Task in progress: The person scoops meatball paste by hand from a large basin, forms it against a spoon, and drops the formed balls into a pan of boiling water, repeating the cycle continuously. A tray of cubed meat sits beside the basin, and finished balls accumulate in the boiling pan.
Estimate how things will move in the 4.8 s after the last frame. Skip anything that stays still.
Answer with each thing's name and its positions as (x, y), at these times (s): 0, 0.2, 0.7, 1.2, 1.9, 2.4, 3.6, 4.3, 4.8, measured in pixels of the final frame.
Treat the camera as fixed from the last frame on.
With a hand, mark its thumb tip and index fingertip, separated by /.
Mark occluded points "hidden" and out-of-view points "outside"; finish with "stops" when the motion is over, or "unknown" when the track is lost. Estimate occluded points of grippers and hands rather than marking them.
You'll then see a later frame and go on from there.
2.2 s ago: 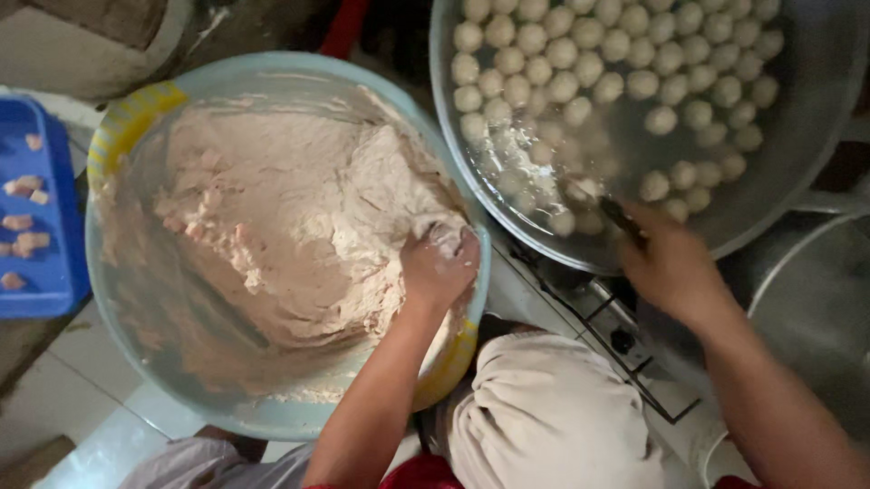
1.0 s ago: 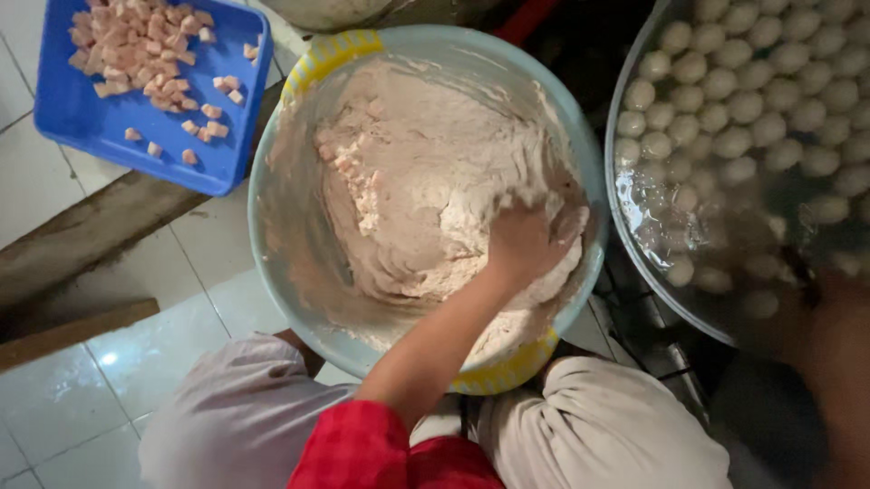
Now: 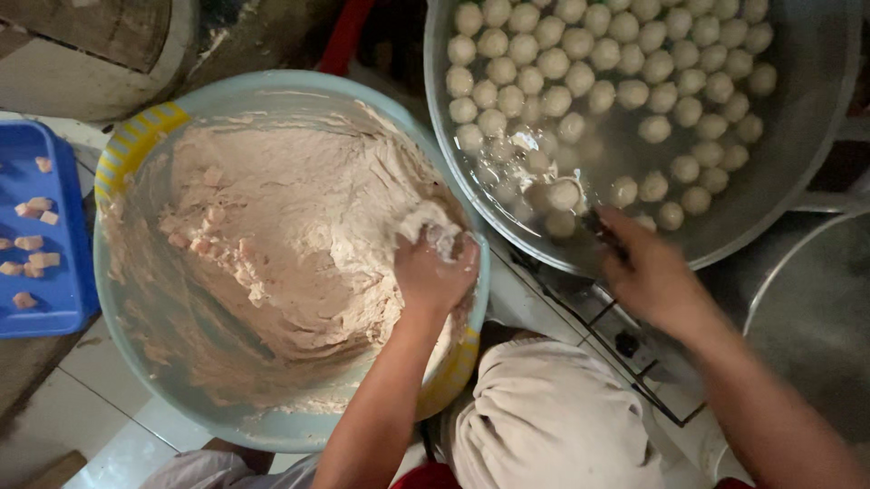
small spoon with black handle: (589, 217) (606, 204) (507, 273) (531, 232) (596, 186) (507, 242) (496, 261) (556, 229) (503, 260)
left hand: (466, 233)/(453, 229) (470, 238)/(467, 241) (493, 250)/(480, 244) (409, 215)/(382, 221) (453, 226)/(443, 235) (482, 243)/(476, 245) (484, 247)/(471, 240) (473, 242)/(466, 242) (474, 263)/(440, 260)
right hand: (608, 257)/(604, 207) (615, 242)/(613, 202) (536, 300)/(516, 264) (553, 264)/(536, 223) (616, 221)/(625, 196) (534, 282)/(528, 245) (522, 293)/(511, 258) (574, 257)/(571, 230) (532, 281)/(512, 257)

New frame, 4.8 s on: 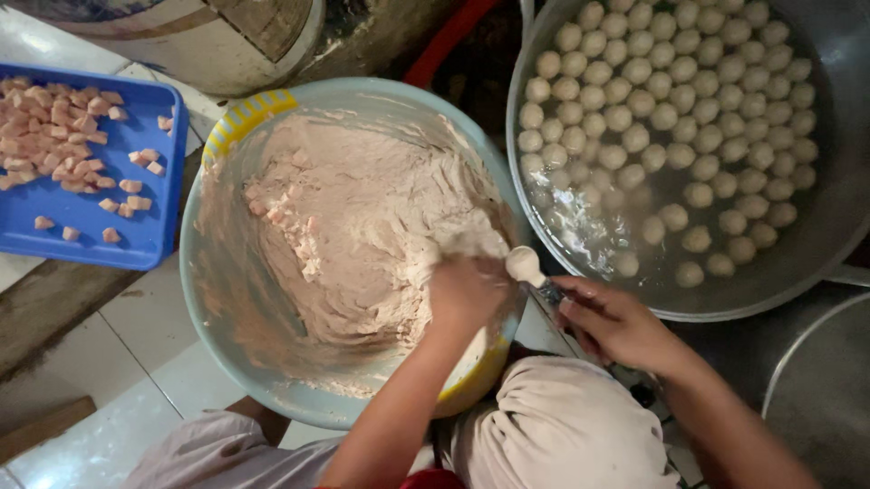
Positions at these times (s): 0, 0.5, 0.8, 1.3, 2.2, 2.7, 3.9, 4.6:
small spoon with black handle: (540, 283) (665, 240) (626, 230) (529, 279) (624, 247) (663, 242) (628, 253) (529, 288)
left hand: (510, 283)/(476, 275) (504, 278)/(460, 261) (505, 246)/(496, 251) (517, 268)/(508, 261) (459, 241)/(433, 256) (492, 253)/(475, 255) (496, 255)/(483, 252) (510, 274)/(503, 262)
right hand: (565, 306)/(548, 282) (673, 267)/(683, 237) (637, 264)/(643, 236) (551, 310)/(543, 281) (631, 271)/(635, 236) (673, 276)/(685, 243) (640, 287)/(646, 250) (552, 318)/(534, 296)

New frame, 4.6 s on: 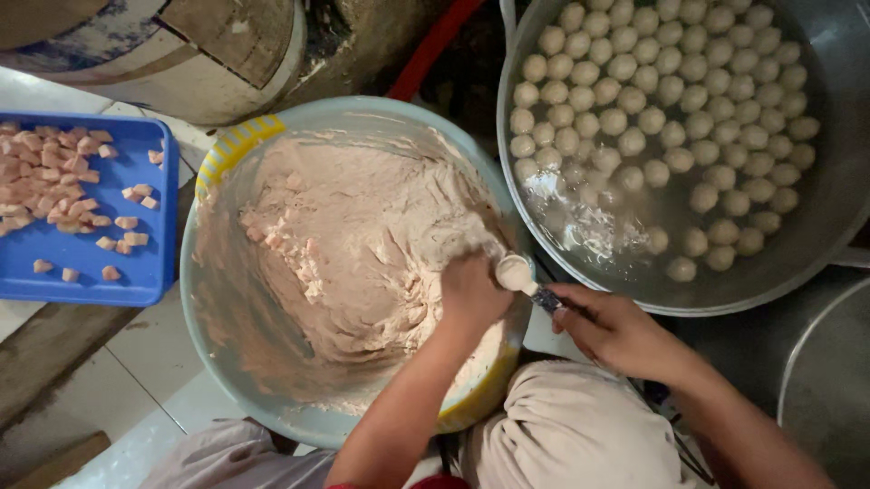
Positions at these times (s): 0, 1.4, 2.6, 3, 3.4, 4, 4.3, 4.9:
small spoon with black handle: (534, 291) (553, 280) (526, 286) (624, 247) (656, 233) (541, 292) (619, 260) (538, 291)
left hand: (514, 277)/(506, 265) (494, 276)/(484, 265) (510, 277)/(491, 265) (478, 241)/(447, 247) (503, 252)/(496, 257) (516, 272)/(501, 264) (508, 259)/(497, 259) (526, 280)/(515, 275)
right hand: (560, 319)/(540, 298) (572, 314)/(556, 282) (554, 318)/(543, 295) (640, 284)/(635, 248) (660, 268)/(670, 234) (573, 318)/(555, 297) (635, 293)/(640, 257) (563, 323)/(545, 295)

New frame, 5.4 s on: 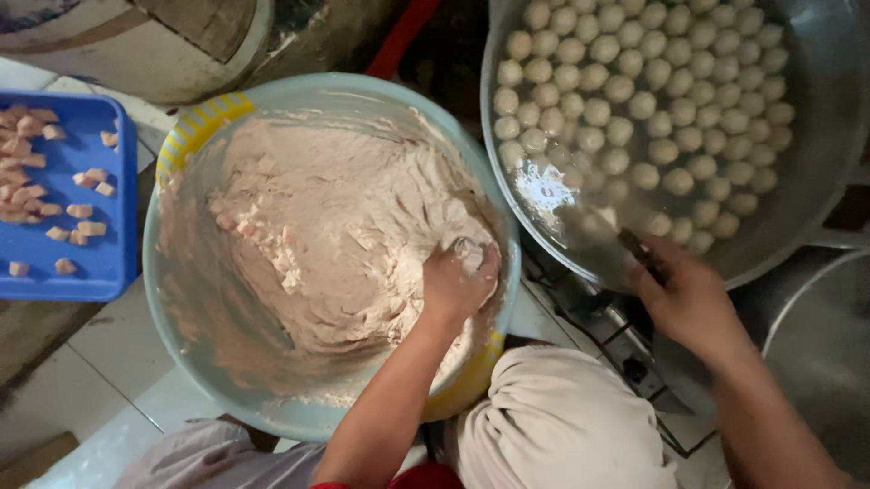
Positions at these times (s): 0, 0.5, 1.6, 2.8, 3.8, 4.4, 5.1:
small spoon with black handle: (623, 235) (516, 271) (535, 265) (547, 259) (540, 260) (570, 199) (657, 142)
left hand: (493, 245)/(483, 247) (507, 265)/(493, 254) (505, 258)/(493, 251) (508, 262)/(505, 252) (509, 251)/(497, 251) (427, 183)/(392, 198) (442, 226)/(413, 238)
right hand: (632, 269)/(637, 238) (540, 300)/(521, 275) (563, 294)/(556, 277) (567, 290)/(561, 254) (567, 293)/(562, 255) (585, 223)/(576, 200) (643, 176)/(663, 146)

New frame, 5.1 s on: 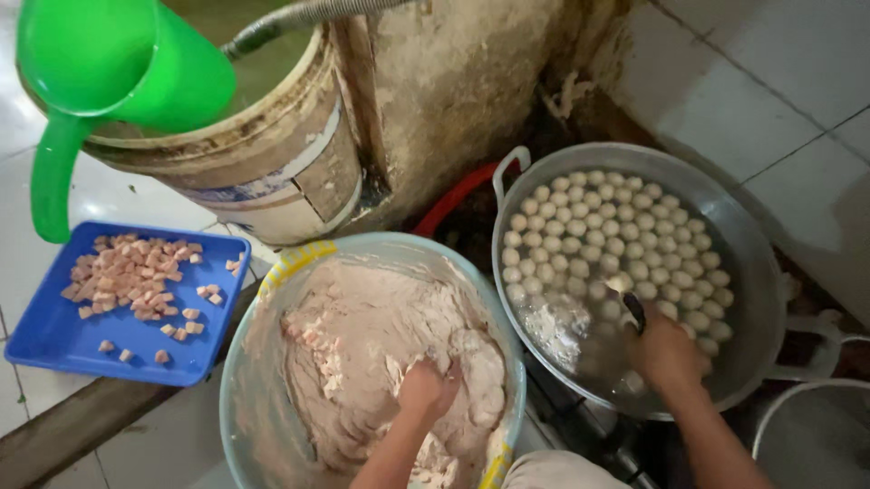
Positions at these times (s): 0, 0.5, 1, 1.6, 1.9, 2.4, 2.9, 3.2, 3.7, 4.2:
small spoon with black handle: (629, 299) (501, 318) (493, 328) (535, 388) (524, 393) (602, 342) (531, 394) (579, 373) (545, 393) (562, 361)
left hand: (463, 356)/(436, 367) (462, 367)/(436, 358) (481, 385)/(473, 352) (510, 385)/(504, 383) (512, 393)/(503, 383) (500, 368)/(490, 372) (517, 394)/(509, 388) (504, 377)/(488, 378) (517, 387)/(506, 389) (492, 389)/(459, 400)
right hand: (623, 324)/(635, 302) (542, 341)/(534, 310) (515, 354)/(524, 327) (562, 414)/(552, 395) (549, 419)/(531, 395) (610, 367)/(612, 335) (547, 423)/(532, 386) (591, 404)/(586, 371) (573, 427)/(567, 397) (568, 384)/(555, 362)

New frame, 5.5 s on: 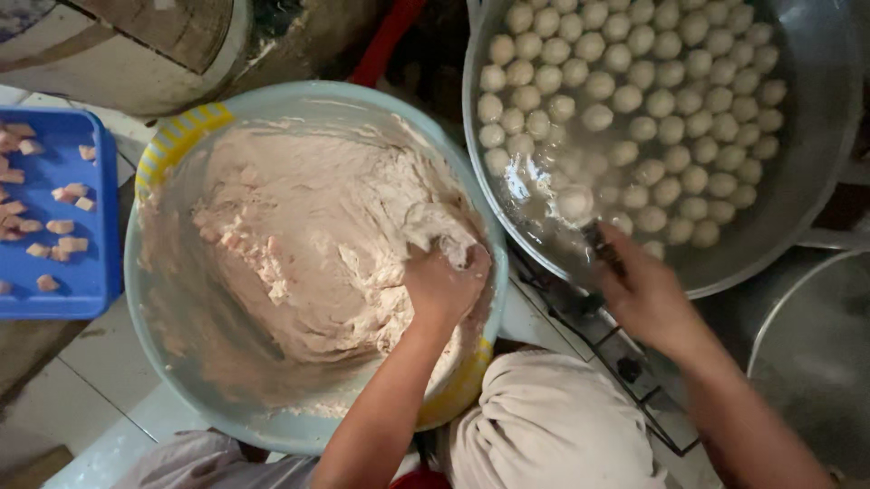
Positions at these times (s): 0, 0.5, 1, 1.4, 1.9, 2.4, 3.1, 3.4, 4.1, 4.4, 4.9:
small spoon with black handle: (591, 230) (518, 269) (581, 201) (526, 252) (558, 211) (567, 225) (529, 280) (539, 212) (606, 252) (613, 223) (594, 207)
pale pink meatball paste: (330, 244) (327, 244) (328, 245) (330, 243) (339, 240) (350, 251) (352, 246) (350, 246) (354, 244) (349, 253) (359, 259)
left hand: (479, 247)/(459, 249) (495, 262)/(481, 256) (479, 247)/(457, 248) (493, 253)/(476, 253) (472, 246)/(460, 267) (409, 235)/(397, 247) (306, 186)/(298, 197) (251, 163)/(250, 171) (251, 117)/(242, 127) (436, 193)/(429, 189) (332, 199)/(329, 195)
right hand: (598, 266)/(600, 225) (546, 299)/(538, 261) (588, 237)/(587, 190) (554, 284)/(545, 245) (566, 240)/(565, 200) (612, 313)/(581, 209) (592, 331)/(533, 245) (602, 291)/(562, 210) (623, 317)/(605, 244) (613, 259)/(612, 216) (591, 236)/(600, 200)

